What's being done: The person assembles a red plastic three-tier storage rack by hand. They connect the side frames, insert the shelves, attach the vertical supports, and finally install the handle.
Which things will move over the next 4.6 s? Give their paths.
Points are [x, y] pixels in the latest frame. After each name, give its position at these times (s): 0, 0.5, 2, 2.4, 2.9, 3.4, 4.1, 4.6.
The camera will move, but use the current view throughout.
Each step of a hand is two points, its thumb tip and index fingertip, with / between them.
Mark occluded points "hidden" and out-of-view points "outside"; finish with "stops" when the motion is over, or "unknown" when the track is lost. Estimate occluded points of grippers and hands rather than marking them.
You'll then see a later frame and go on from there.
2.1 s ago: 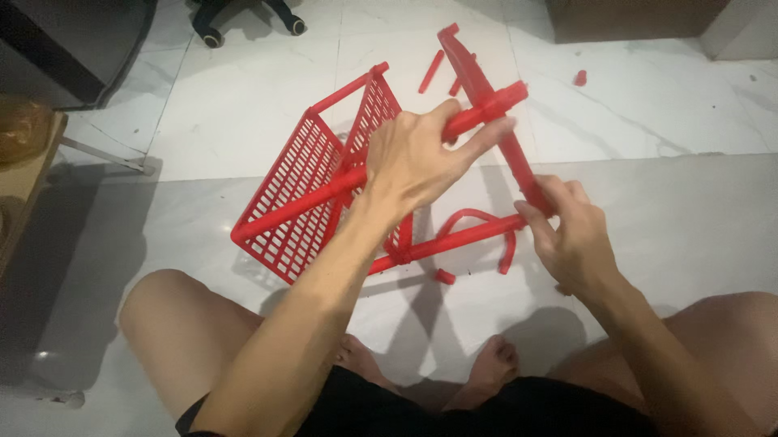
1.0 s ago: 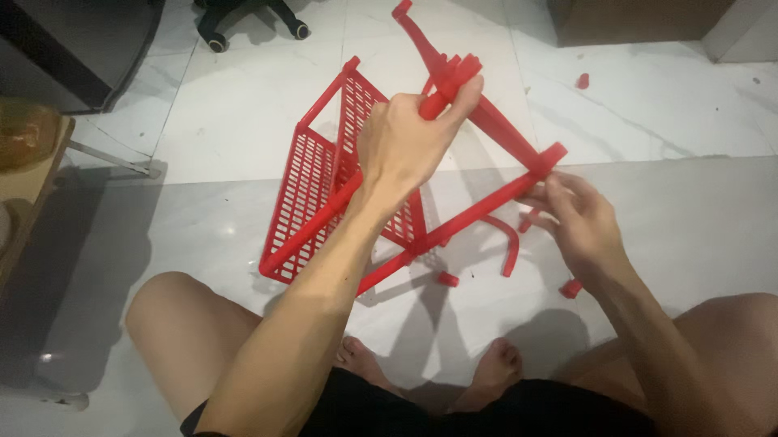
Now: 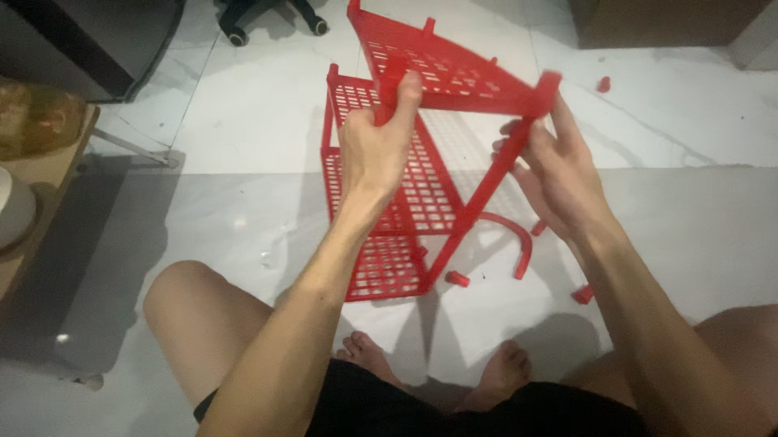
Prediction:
red plastic three-tier rack: [407, 164] [412, 156] [398, 140] [377, 127] [359, 135] [362, 139] [359, 130] [360, 132]
left hand: [418, 78]/[413, 141] [382, 103]/[398, 124] [331, 142]/[344, 165] [412, 174]/[370, 177] [369, 151]/[364, 163] [298, 154]/[315, 172] [262, 152]/[257, 146] [256, 149]/[243, 154]
right hand: [534, 120]/[537, 85] [524, 73]/[490, 96] [451, 178]/[444, 160] [408, 203]/[407, 184] [461, 227]/[446, 217] [479, 226]/[474, 232] [505, 233]/[501, 240] [508, 240]/[500, 243]

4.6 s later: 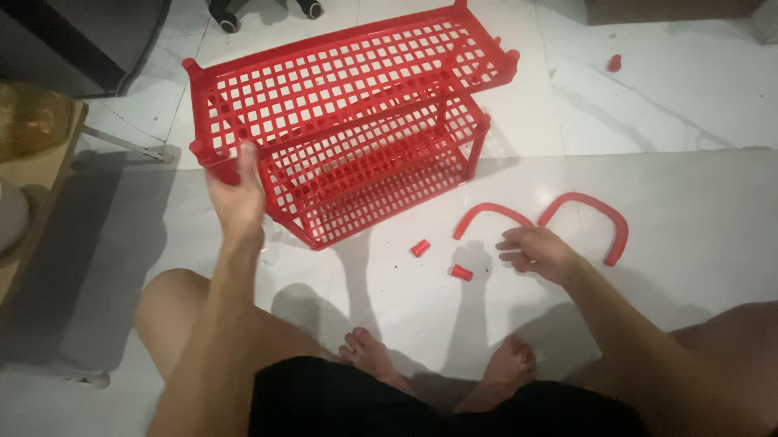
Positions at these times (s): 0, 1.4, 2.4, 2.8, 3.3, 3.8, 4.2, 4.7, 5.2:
red plastic three-tier rack: [353, 125] [360, 172] [358, 161] [362, 161] [357, 155] [363, 123] [348, 75] [382, 79] [412, 76]
small red foot cap: [461, 273] [461, 273] [461, 273] [465, 275] [484, 274] [521, 174] [536, 118] [615, 44] [698, 25]
left hand: [243, 147]/[232, 152] [292, 190]/[310, 205] [389, 220]/[331, 219] [378, 232]/[362, 227] [339, 216]/[332, 195] [294, 157]/[296, 167] [308, 146]/[296, 143] [324, 175]/[308, 154] [339, 178]/[326, 151]
right hand: [512, 233]/[503, 235] [460, 221]/[450, 226] [459, 244]/[447, 234] [472, 297]/[459, 282] [479, 286]/[481, 270] [523, 169]/[519, 167] [545, 120]/[532, 105] [623, 39]/[606, 28] outside

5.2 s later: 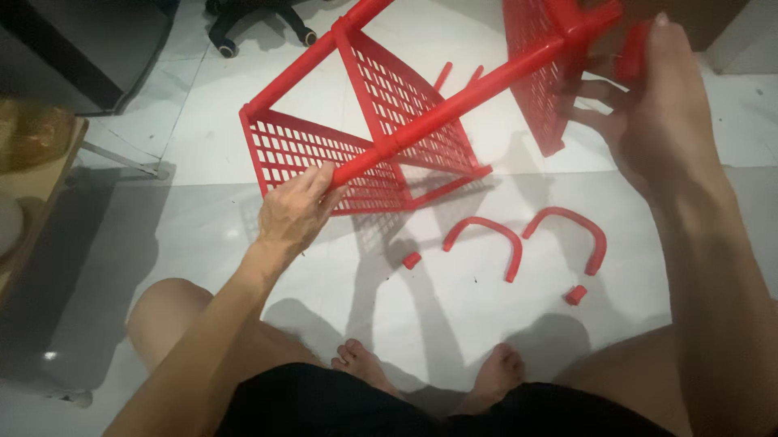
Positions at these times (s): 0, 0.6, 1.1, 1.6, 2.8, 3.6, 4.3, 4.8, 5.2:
red plastic three-tier rack: [407, 97] [409, 108] [403, 101] [354, 131] [324, 138] [328, 137] [330, 114] [327, 129] [322, 145]
small red foot cap: [632, 52] [607, 80] [608, 120] [525, 186] [491, 188] [492, 201] [488, 155] [480, 183] [471, 213]
small red foot cap: [412, 260] [412, 260] [412, 260] [412, 260] [412, 260] [412, 260] [412, 260] [417, 281] [451, 261]
left hand: [343, 190]/[332, 165] [438, 152]/[406, 100] [456, 158]/[414, 144] [408, 203]/[378, 181] [457, 222]/[405, 208] [455, 220]/[413, 199] [430, 175]/[410, 151] [425, 197]/[402, 172] [418, 227]/[389, 207]
right hand: [661, 27]/[610, 23] [631, 56]/[593, 59] [631, 91]/[573, 99] [529, 162]/[500, 170] [475, 216]/[478, 196] [469, 188]/[473, 208] [446, 267]/[443, 260] [428, 304]/[414, 289] [450, 285]/[449, 273]

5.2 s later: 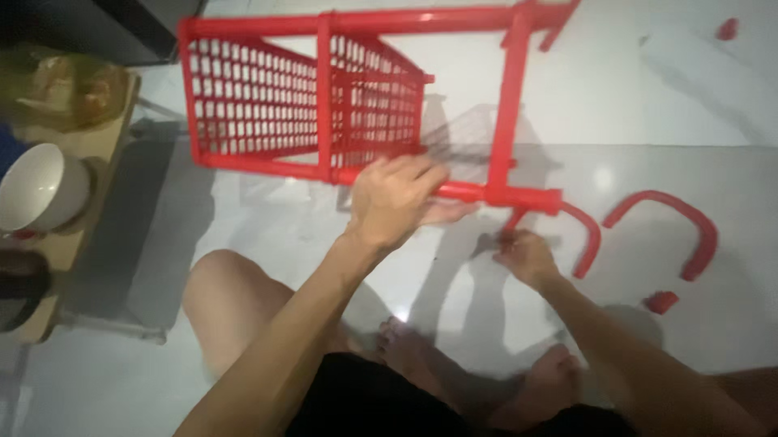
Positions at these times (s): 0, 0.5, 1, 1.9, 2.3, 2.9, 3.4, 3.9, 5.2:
red plastic three-tier rack: [359, 103] [359, 135] [354, 150] [356, 165] [357, 162] [360, 167] [359, 156] [359, 102] [416, 90]
small red foot cap: [545, 202] [540, 222] [530, 245] [529, 264] [534, 260] [528, 275] [529, 261] [565, 200] outside
small red foot cap: [504, 240] [594, 119] [583, 107] [547, 143] [558, 126] [554, 148] [563, 112] [619, 22] outside
left hand: [472, 210]/[437, 182] [477, 206]/[432, 214] [474, 225]/[429, 236] [479, 250]/[431, 260] [483, 258]/[428, 260] [479, 283]/[422, 268] [466, 259]/[425, 240] [494, 214]/[446, 182] [417, 164]/[380, 142]
right hand: [496, 257]/[497, 244] [592, 112]/[589, 101] [563, 95]/[557, 72] [551, 93]/[548, 135] [595, 71]/[553, 126] [640, 272]/[647, 281] [614, 298]/[634, 302] [555, 211]/[555, 214] [519, 189]/[532, 202]

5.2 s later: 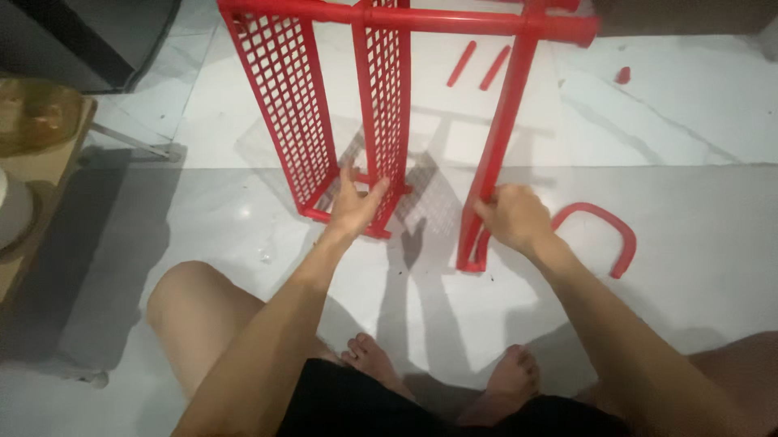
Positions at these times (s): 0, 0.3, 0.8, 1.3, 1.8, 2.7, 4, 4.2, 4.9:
red plastic three-tier rack: [383, 115] [387, 120] [374, 117] [361, 118] [351, 145] [366, 163] [364, 174] [362, 178] [358, 178]
small red foot cap: [579, 30] [589, 31] hidden hidden hidden [417, 23] [443, 61] [444, 64] [447, 71]
small red foot cap: hidden hidden hidden [511, 160] [522, 197] [539, 155] [513, 161] [507, 155] [485, 164]
left hand: [385, 182]/[350, 164] [383, 210]/[366, 185] [397, 215]/[383, 216] [377, 196]/[366, 200] [376, 188]/[371, 207] [385, 180]/[382, 202] [418, 190]/[379, 151] [483, 196]/[443, 151] [463, 187]/[440, 141]
right hand: [476, 203]/[488, 215] [486, 205]/[496, 214] [485, 188]/[498, 197] [479, 160]/[488, 157] [524, 195]/[513, 194] [544, 151]/[548, 141] [514, 159]/[515, 154] [509, 151]/[506, 147] [478, 168]/[476, 157]

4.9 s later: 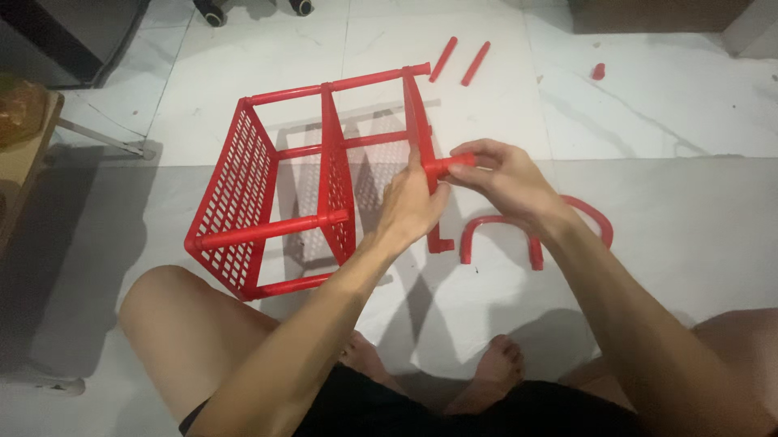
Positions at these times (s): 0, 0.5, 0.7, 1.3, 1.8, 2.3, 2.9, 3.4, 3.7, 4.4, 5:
red plastic three-tier rack: [334, 180] [334, 180] [337, 174] [331, 163] [339, 158] [337, 165] [334, 166] [331, 142] [338, 110] [382, 88] [372, 86]
small red foot cap: [421, 69] [419, 65] [420, 58] [401, 47] [399, 45] [397, 42] [391, 46] [399, 35] [443, 55] hidden hidden
small red foot cap: [461, 163] [464, 159] [462, 150] [452, 163] [461, 181] [475, 191] [473, 190] [478, 178] [453, 225] hidden hidden
red U-shaped handle: [501, 218] [501, 218] [501, 218] [501, 218] [505, 218] [506, 222] [524, 204] [546, 151] [544, 78] outside outside
left hand: [441, 186]/[416, 140] [450, 197]/[414, 135] [458, 189]/[416, 129] [442, 198]/[411, 148] [447, 201]/[415, 155] [368, 208]/[339, 183] [279, 259]/[272, 262] [244, 209]/[234, 194] [222, 127]/[214, 94] [359, 114]/[334, 68] [355, 125]/[260, 126]
right hand: [454, 167]/[452, 155] [456, 156]/[453, 154] [475, 137]/[465, 134] [525, 252]/[522, 244] [519, 275]/[520, 275] [507, 293]/[514, 288] [506, 252]/[510, 261] [517, 209]/[510, 211] [517, 167]/[511, 169] [501, 88]/[480, 96] [454, 97]/[422, 120]

